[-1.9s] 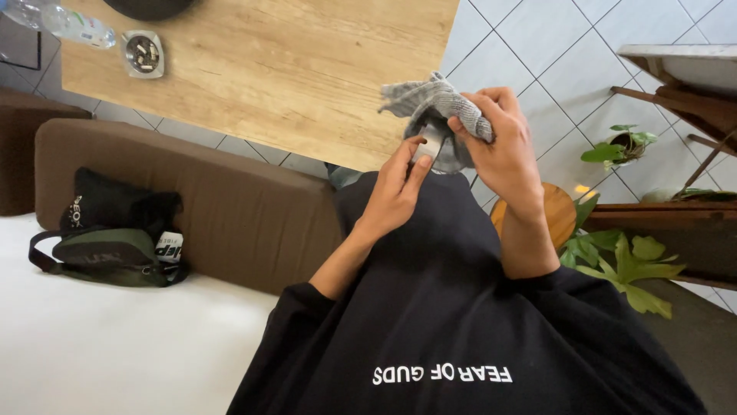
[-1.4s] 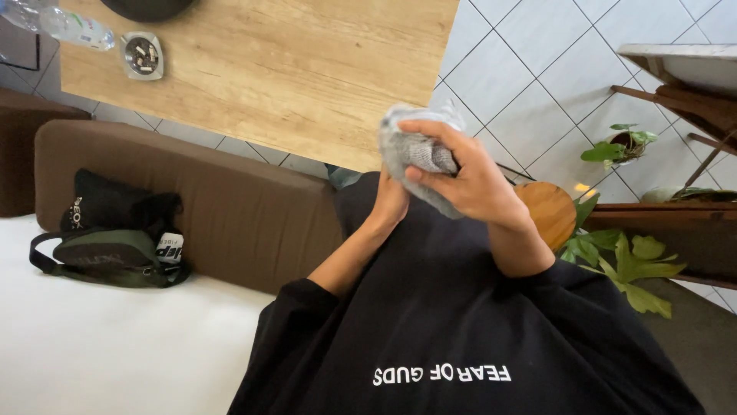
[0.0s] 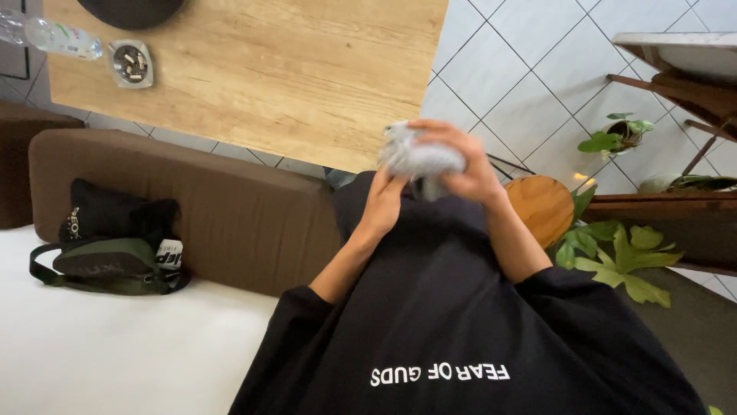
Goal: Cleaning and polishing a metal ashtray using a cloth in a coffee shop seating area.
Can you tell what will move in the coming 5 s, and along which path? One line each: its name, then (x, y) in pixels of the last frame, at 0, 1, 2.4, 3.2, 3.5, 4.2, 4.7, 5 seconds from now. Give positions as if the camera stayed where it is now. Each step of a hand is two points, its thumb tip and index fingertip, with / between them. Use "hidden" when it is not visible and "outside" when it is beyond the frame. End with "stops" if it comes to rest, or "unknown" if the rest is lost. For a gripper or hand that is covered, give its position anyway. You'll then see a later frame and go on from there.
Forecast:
grey cloth: (419, 158) (448, 141) (474, 135) (431, 148) (470, 132) (472, 138) (482, 123) (463, 120)
round shiny metal ashtray: hidden (421, 120) (444, 133) (435, 142) (432, 145) hidden hidden hidden
left hand: (411, 157)/(419, 162) (412, 141)/(417, 141) (447, 164)/(448, 122) (424, 169)/(422, 132) (433, 163)/(430, 127) (448, 149)/(440, 107) (444, 145)/(450, 108) (433, 141)/(441, 104)
right hand: (425, 167)/(424, 133) (444, 186)/(437, 146) (450, 195)/(473, 141) (428, 203)/(435, 152) (457, 176)/(463, 113) (448, 181)/(473, 123) (464, 159)/(497, 107) (446, 166)/(476, 116)

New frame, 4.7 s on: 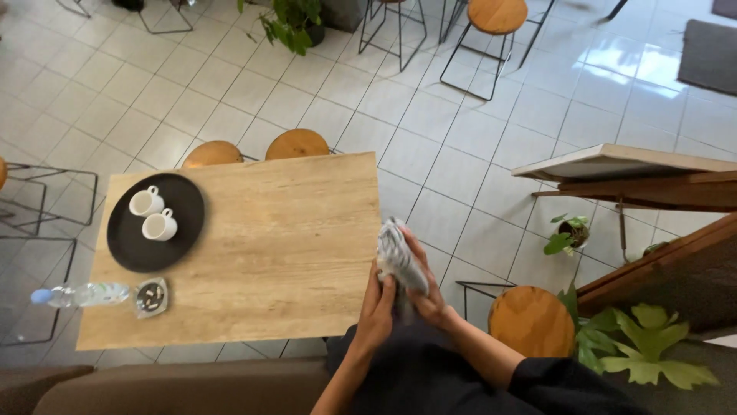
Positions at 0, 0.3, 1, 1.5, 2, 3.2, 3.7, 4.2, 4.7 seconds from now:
grey cloth: (400, 258) (384, 263) (422, 241) (427, 239) (425, 258) (390, 275) (393, 276) (399, 269) (406, 263)
round shiny metal ashtray: hidden hidden (399, 238) (405, 245) (406, 272) (365, 259) (369, 256) (370, 247) (379, 249)
left hand: (391, 281)/(386, 254) (383, 282)/(379, 254) (408, 253)/(392, 232) (407, 267)/(408, 256) (409, 281)/(413, 267) (371, 278)/(381, 258) (370, 274)/(384, 256) (371, 264)/(378, 244) (377, 266)/(388, 245)
right hand: (402, 286)/(402, 246) (392, 297)/(386, 258) (415, 256)/(414, 222) (425, 256)/(417, 238) (422, 286)/(422, 242) (397, 309)/(386, 273) (401, 309)/(390, 274) (401, 300)/(396, 258) (404, 296)/(400, 254)

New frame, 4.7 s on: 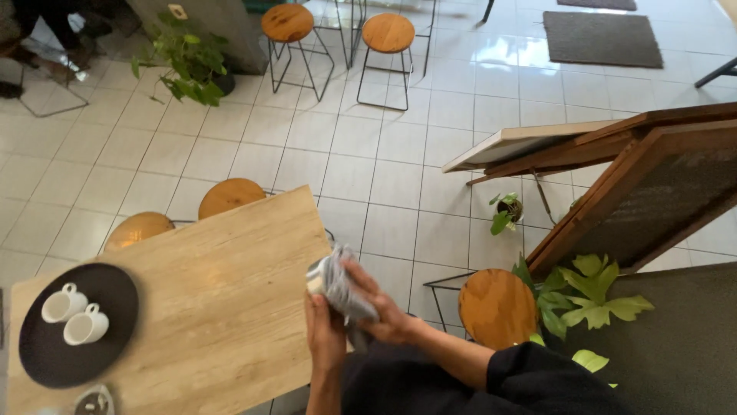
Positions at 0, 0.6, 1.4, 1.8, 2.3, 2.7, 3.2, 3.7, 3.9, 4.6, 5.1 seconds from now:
grey cloth: (346, 288) (356, 279) (356, 300) (379, 295) (381, 295) (369, 290) (347, 301) (348, 292) (360, 287) (360, 281) (348, 284)
round shiny metal ashtray: (318, 280) (337, 283) (334, 272) (359, 272) (363, 269) (353, 263) (332, 274) (335, 278) (337, 279) hidden hidden
left hand: (319, 298)/(326, 273) (334, 296)/(334, 271) (342, 286)/(334, 263) (366, 278)/(358, 251) (370, 293)/(359, 266) (362, 290)/(351, 263) (342, 300)/(343, 274) (343, 305)/(344, 284) (340, 299)/(346, 276) (357, 301)/(360, 287) (340, 301)/(343, 282)
right hand: (351, 321)/(337, 280) (354, 301)/(341, 258) (363, 331)/(349, 288) (387, 324)/(374, 278) (388, 327)/(380, 278) (382, 318)/(365, 274) (364, 332)/(348, 290) (359, 327)/(341, 292) (363, 317)/(348, 275) (365, 310)/(352, 270) (358, 319)/(344, 281)

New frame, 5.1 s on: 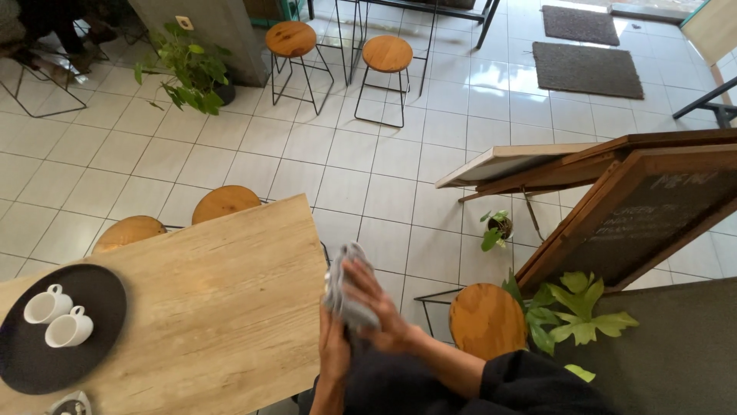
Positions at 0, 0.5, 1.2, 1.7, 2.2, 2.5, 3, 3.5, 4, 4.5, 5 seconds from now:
grey cloth: (346, 290) (338, 297) (349, 301) (348, 310) (347, 306) (356, 289) (355, 289) (355, 285) (359, 285) (354, 289) (353, 290)
round shiny metal ashtray: hidden hidden (322, 278) (322, 282) (325, 280) (342, 291) (343, 291) (344, 294) (343, 292) (333, 285) (330, 287)
left hand: (336, 309)/(339, 290) (333, 311)/(337, 291) (325, 300)/(340, 290) (324, 306)/(338, 295) (329, 302)/(339, 294) (342, 303)/(350, 288) (342, 306)/(349, 291) (342, 306)/(355, 300) (340, 307)/(352, 305) (334, 304)/(344, 290) (332, 307)/(346, 300)
right hand: (354, 326)/(342, 286) (347, 334)/(333, 298) (356, 333)/(346, 286) (357, 342)/(342, 306) (356, 336)/(341, 297) (357, 308)/(345, 265) (356, 306)/(343, 262) (354, 311)/(344, 264) (353, 302)/(345, 255) (354, 310)/(345, 263) (352, 317)/(344, 268)

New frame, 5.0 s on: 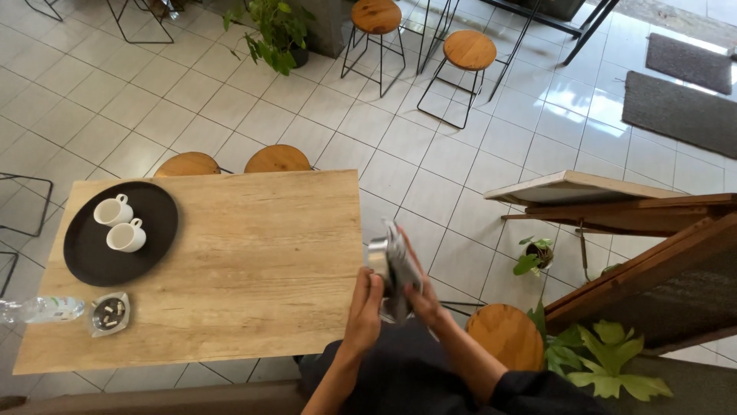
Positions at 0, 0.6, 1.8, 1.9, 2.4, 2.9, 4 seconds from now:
round shiny metal ashtray: (379, 259) (388, 268) (379, 244) (378, 243) hidden hidden (382, 249)
left hand: (377, 279)/(391, 275) (383, 277)/(395, 275) (390, 272)/(398, 257) (387, 269)/(392, 255) (401, 279)/(407, 262) (396, 276)/(404, 262) (382, 276)/(389, 261)
right hand: (395, 293)/(398, 245) (402, 281)/(399, 235) (400, 284)/(397, 238) (395, 306)/(391, 261) (413, 300)/(410, 258) (411, 300)/(411, 258) (398, 310)/(397, 269)

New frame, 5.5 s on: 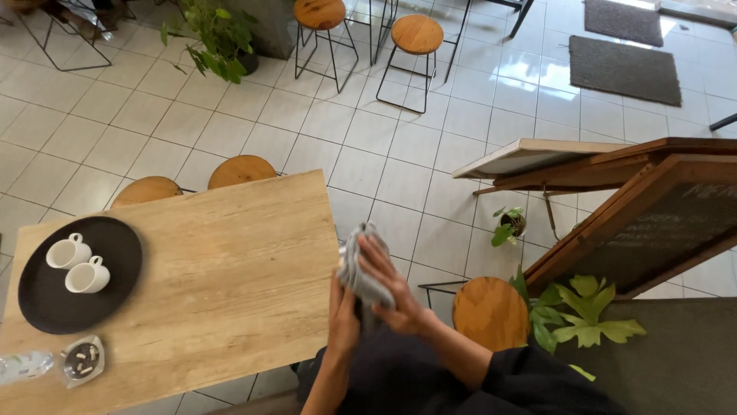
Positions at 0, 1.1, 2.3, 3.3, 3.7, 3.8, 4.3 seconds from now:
grey cloth: (366, 270) (367, 276) (381, 278) (370, 284) (365, 282) stops
round shiny metal ashtray: (344, 256) (349, 256) (360, 258) (350, 257) (350, 257) (347, 255) (345, 252)
left hand: (349, 282)/(360, 268) (360, 275)/(354, 254) (362, 280)/(370, 283) (355, 280)/(364, 279) (362, 283)/(366, 272) (355, 282)/(361, 277) (350, 278)/(358, 275)
right hand: (367, 302)/(358, 258) (373, 312)/(359, 265) (381, 302)/(380, 254) (375, 311)/(369, 266) (370, 308)/(360, 270) stops

